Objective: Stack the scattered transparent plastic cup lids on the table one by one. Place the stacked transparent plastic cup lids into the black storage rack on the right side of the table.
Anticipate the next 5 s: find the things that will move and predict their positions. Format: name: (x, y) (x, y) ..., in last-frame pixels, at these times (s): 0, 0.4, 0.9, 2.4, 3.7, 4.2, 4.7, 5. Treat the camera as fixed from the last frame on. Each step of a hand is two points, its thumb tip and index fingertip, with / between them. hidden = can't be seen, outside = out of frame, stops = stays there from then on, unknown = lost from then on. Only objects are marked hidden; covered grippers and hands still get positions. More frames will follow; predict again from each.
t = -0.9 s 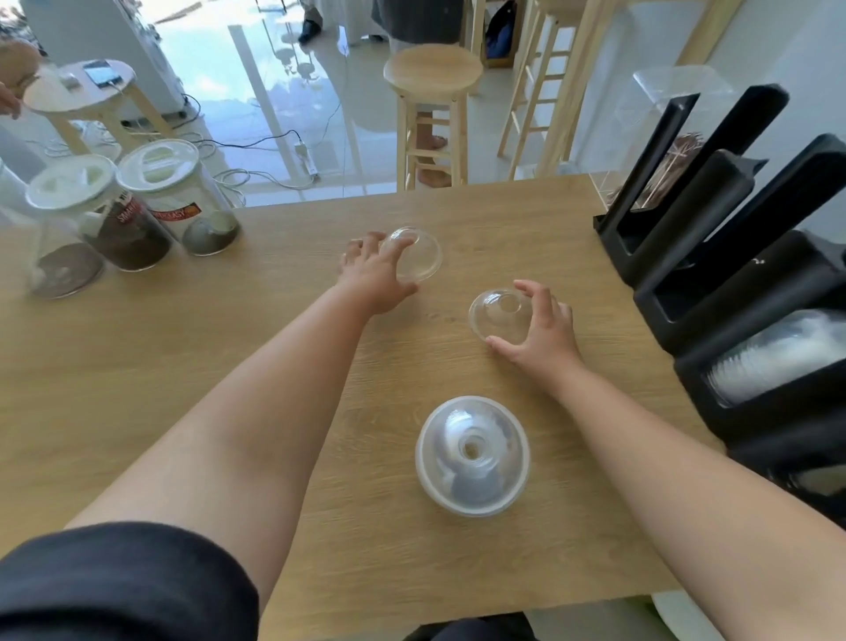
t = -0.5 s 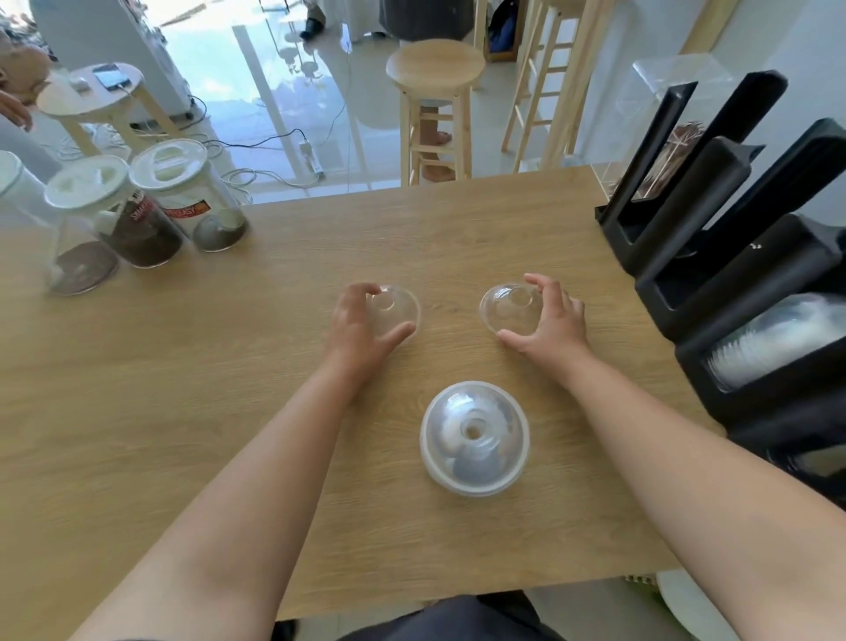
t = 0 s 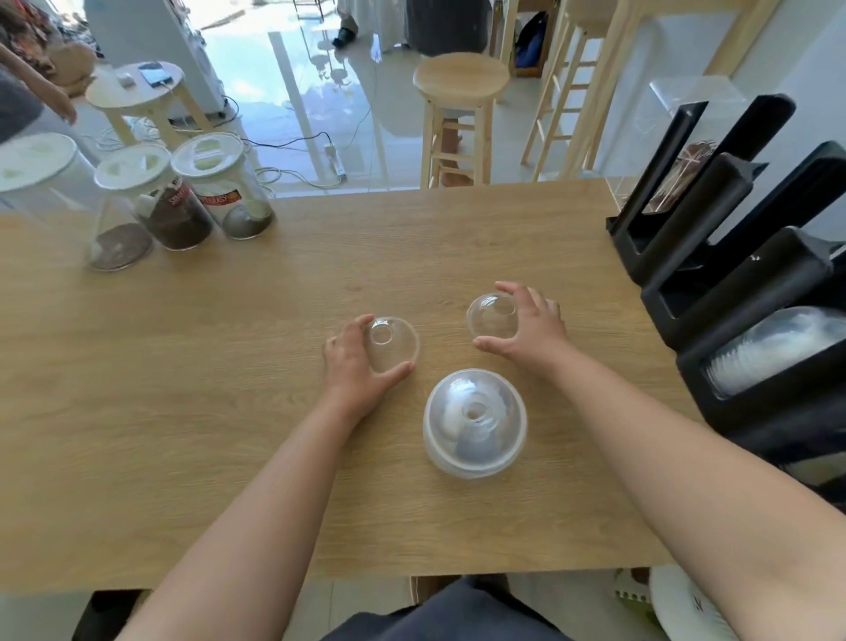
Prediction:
clear plastic dome lid: (390, 344) (377, 357) (356, 344) hidden hidden hidden hidden hidden
clear plastic dome lid: (496, 319) (505, 309) (468, 404) hidden hidden hidden hidden hidden
stack of clear dome lids: (475, 422) (475, 422) (475, 422) (474, 422) (472, 402) (471, 402) (477, 382) (559, 306)
left hand: (411, 362)/(369, 316) (400, 374)/(352, 329) (383, 358)/(325, 311) (473, 464)/(428, 375) (473, 440)/(441, 355) (468, 434)/(442, 355) (473, 418)/(444, 333) (567, 346)/(539, 244)
right hand: (476, 340)/(497, 284) (487, 328)/(514, 277) (462, 455)/(456, 357) (510, 438)/(504, 365) (487, 423)/(498, 349) (485, 414)/(498, 351) (496, 403)/(506, 329) (606, 324)/(612, 240)

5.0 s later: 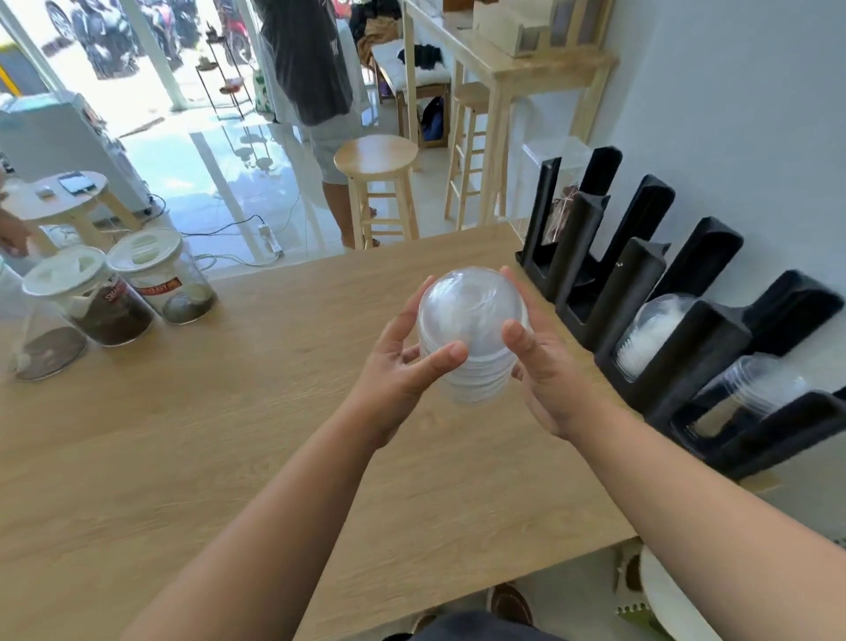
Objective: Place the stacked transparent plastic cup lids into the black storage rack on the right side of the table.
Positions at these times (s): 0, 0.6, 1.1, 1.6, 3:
stack of clear dome lids: (472, 330) (771, 182) (768, 224) (749, 262) (718, 284)
left hand: (473, 355)/(442, 284) (789, 155)/(748, 111) (783, 208)/(755, 160) (795, 235)/(748, 236) (724, 286)/(708, 224)
right hand: (494, 331)/(495, 272) outside/(838, 87) (836, 176)/(814, 147) (802, 206)/(760, 206) (737, 269)/(757, 230)

